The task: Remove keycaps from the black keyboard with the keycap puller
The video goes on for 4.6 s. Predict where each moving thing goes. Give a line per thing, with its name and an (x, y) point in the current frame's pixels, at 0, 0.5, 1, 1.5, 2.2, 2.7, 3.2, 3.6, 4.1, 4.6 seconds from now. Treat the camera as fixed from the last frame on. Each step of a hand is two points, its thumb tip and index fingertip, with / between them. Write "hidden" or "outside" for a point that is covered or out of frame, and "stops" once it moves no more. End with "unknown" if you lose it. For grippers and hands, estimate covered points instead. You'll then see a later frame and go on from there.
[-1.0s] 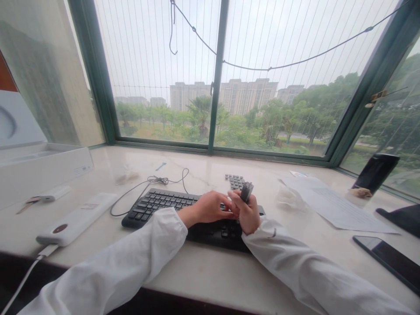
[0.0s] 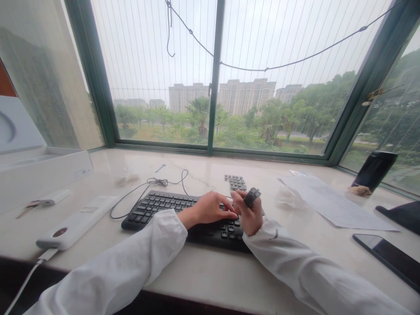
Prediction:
dark gray keycap puller: (250, 199) (245, 199) (242, 202) stops
left hand: (237, 216)/(234, 215) (234, 200)/(231, 200) (230, 195)/(228, 197) (231, 196)/(230, 194) (229, 199)/(228, 194) stops
right hand: (232, 194)/(241, 211) (241, 199)/(237, 196) (239, 201)/(231, 194) (237, 200)/(231, 194) (237, 200)/(232, 194) (236, 200)/(231, 194) (235, 199)/(231, 195) stops

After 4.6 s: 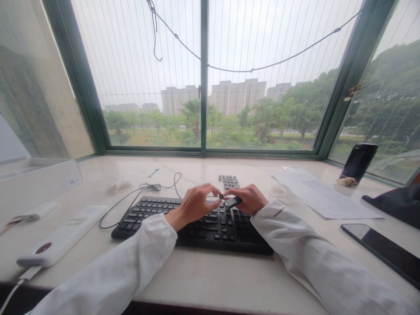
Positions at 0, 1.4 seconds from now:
dark gray keycap puller: (233, 202) (234, 188)
right hand: (229, 199)/(224, 198) (237, 190)/(237, 190)

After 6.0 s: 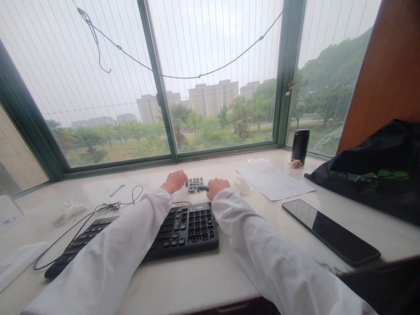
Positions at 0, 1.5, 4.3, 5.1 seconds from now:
left hand: (185, 179)/(186, 181) (181, 181)/(184, 182) (191, 187)/(191, 187) (190, 189)/(188, 190)

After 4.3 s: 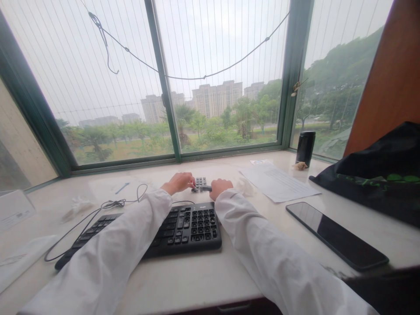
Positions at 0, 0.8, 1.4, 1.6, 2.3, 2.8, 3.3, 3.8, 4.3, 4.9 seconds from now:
dark gray keycap puller: hidden (205, 181) (206, 171) (205, 172) (204, 178) (197, 186) (198, 188) (201, 192) (202, 193) (197, 189)
left hand: (194, 187)/(195, 187) (193, 188)/(192, 189) (187, 229)/(189, 223) stops

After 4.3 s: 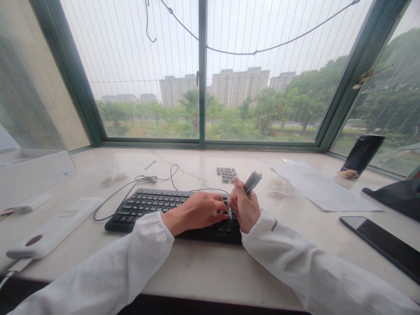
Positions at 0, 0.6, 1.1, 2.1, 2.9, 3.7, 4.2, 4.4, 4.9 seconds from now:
dark gray keycap puller: (250, 186) (243, 181) (234, 190) (236, 190) (236, 190) stops
right hand: (236, 178)/(240, 199) (231, 175)/(237, 196) (219, 188)/(225, 204) (221, 187)/(227, 205) (221, 188)/(227, 205) stops

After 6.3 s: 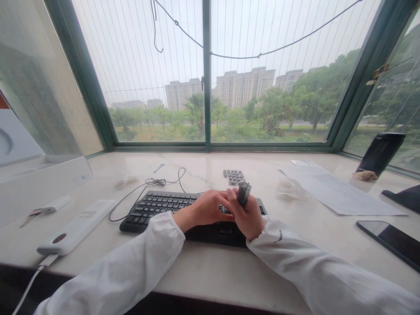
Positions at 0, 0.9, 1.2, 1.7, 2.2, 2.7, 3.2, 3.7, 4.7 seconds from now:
dark gray keycap puller: (243, 195) (249, 176) (247, 180) (250, 176) (245, 178) stops
small black keycap: hidden (231, 201) (228, 196) (218, 188) (218, 176) (225, 174) (226, 175) (226, 177) hidden
left hand: (236, 219)/(238, 217) (231, 206)/(233, 200) (229, 200)/(230, 196) (220, 193)/(221, 189) (219, 178)/(217, 177) (225, 177)/(224, 176) stops
right hand: (228, 193)/(236, 208) (237, 177)/(249, 191) (240, 181)/(246, 191) (252, 177)/(254, 182) (250, 180)/(250, 183) stops

